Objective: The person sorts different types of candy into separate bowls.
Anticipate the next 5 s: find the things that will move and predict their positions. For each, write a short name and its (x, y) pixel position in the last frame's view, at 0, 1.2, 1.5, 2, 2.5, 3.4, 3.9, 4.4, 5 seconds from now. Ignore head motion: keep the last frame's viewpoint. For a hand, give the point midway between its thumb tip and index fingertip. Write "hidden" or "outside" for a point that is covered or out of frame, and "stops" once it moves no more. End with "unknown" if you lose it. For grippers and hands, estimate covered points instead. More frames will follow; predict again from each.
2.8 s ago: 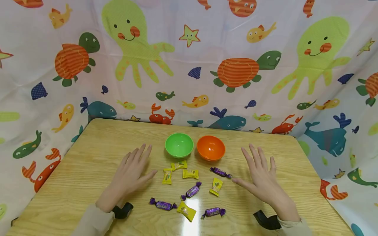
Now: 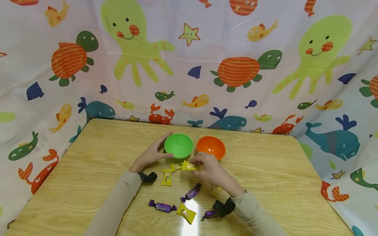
yellow wrapped candy: (190, 167) (177, 145) stops
yellow wrapped candy: (167, 177) (167, 177) (167, 177) (167, 177) (167, 177) (166, 188) (169, 187) (174, 174) (179, 149)
right hand: (192, 167) (182, 145) (182, 146) (179, 144) (171, 166) (171, 184) (174, 187) (178, 174) (185, 149)

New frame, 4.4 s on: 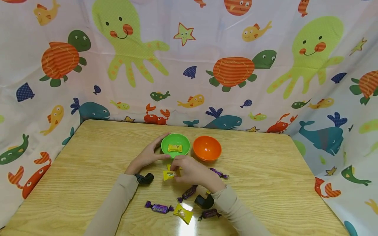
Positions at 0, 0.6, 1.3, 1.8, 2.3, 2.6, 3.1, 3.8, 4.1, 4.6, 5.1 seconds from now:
yellow wrapped candy: (170, 174) (175, 149) (173, 150) (173, 150) (175, 152) (175, 152) (175, 152) (175, 152) (175, 152) (175, 152) hidden
yellow wrapped candy: (175, 166) (175, 166) (175, 166) (175, 166) (175, 166) (175, 166) (173, 167) (176, 174) (176, 175) (177, 171) (175, 148)
right hand: (174, 175) (181, 150) (177, 151) (175, 149) (180, 155) (179, 165) (178, 170) (181, 174) (182, 176) (182, 171) (180, 149)

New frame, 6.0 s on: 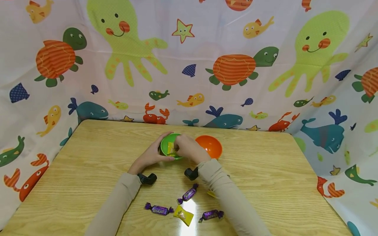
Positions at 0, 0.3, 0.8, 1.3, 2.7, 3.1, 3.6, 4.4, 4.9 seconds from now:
yellow wrapped candy: (211, 193) (211, 193) (211, 193) (211, 193) (210, 188) (207, 175) (194, 149) (173, 149) (172, 149)
right hand: (178, 152) (178, 150) (195, 149) (211, 171) (211, 187) (206, 175) (193, 150) (176, 145) (175, 147)

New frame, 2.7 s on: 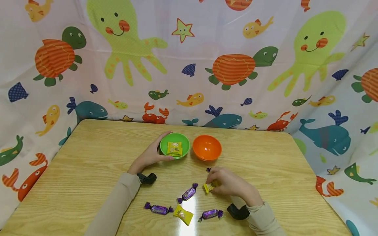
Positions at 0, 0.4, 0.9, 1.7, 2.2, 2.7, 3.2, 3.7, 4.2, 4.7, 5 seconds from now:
yellow wrapped candy: (210, 187) (207, 174) (194, 148) (172, 148) stops
yellow wrapped candy: (183, 214) (183, 214) (183, 214) (183, 214) (183, 214) (183, 214) (183, 214) (183, 214) (185, 214) (184, 206) (182, 191)
right hand: (210, 187) (205, 175) (192, 150) (176, 144) (175, 146) (178, 150) (183, 186) (183, 218) (185, 215) (185, 206) (183, 191)

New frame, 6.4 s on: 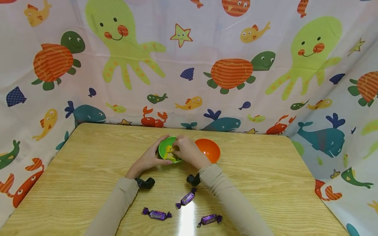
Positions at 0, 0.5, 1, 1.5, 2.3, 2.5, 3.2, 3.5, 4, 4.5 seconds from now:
purple twist-wrapped candy: (157, 215) (157, 215) (157, 215) (157, 215) (156, 214) (156, 216) (163, 226) (174, 218) (196, 175) (206, 147)
left hand: (172, 147) (172, 147) (171, 145) (177, 139) (208, 147) (210, 149) (210, 148) (208, 148) (204, 148) (204, 149)
right hand: (174, 149) (174, 147) (176, 161) (166, 201) (164, 213) (164, 214) (171, 223) (182, 215) (201, 175) (210, 149)

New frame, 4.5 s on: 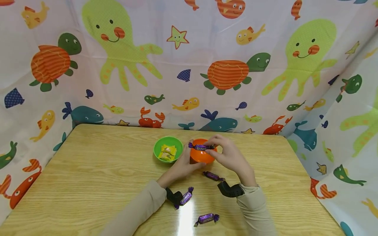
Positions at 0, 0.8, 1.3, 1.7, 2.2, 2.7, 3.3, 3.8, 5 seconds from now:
purple twist-wrapped candy: (185, 199) (185, 199) (185, 199) (185, 199) (185, 199) (185, 199) (185, 200) (187, 202) (200, 152)
right hand: (206, 149) (203, 153) (203, 153) (204, 153) (202, 150) (193, 185) (189, 199) (189, 201) (203, 154)

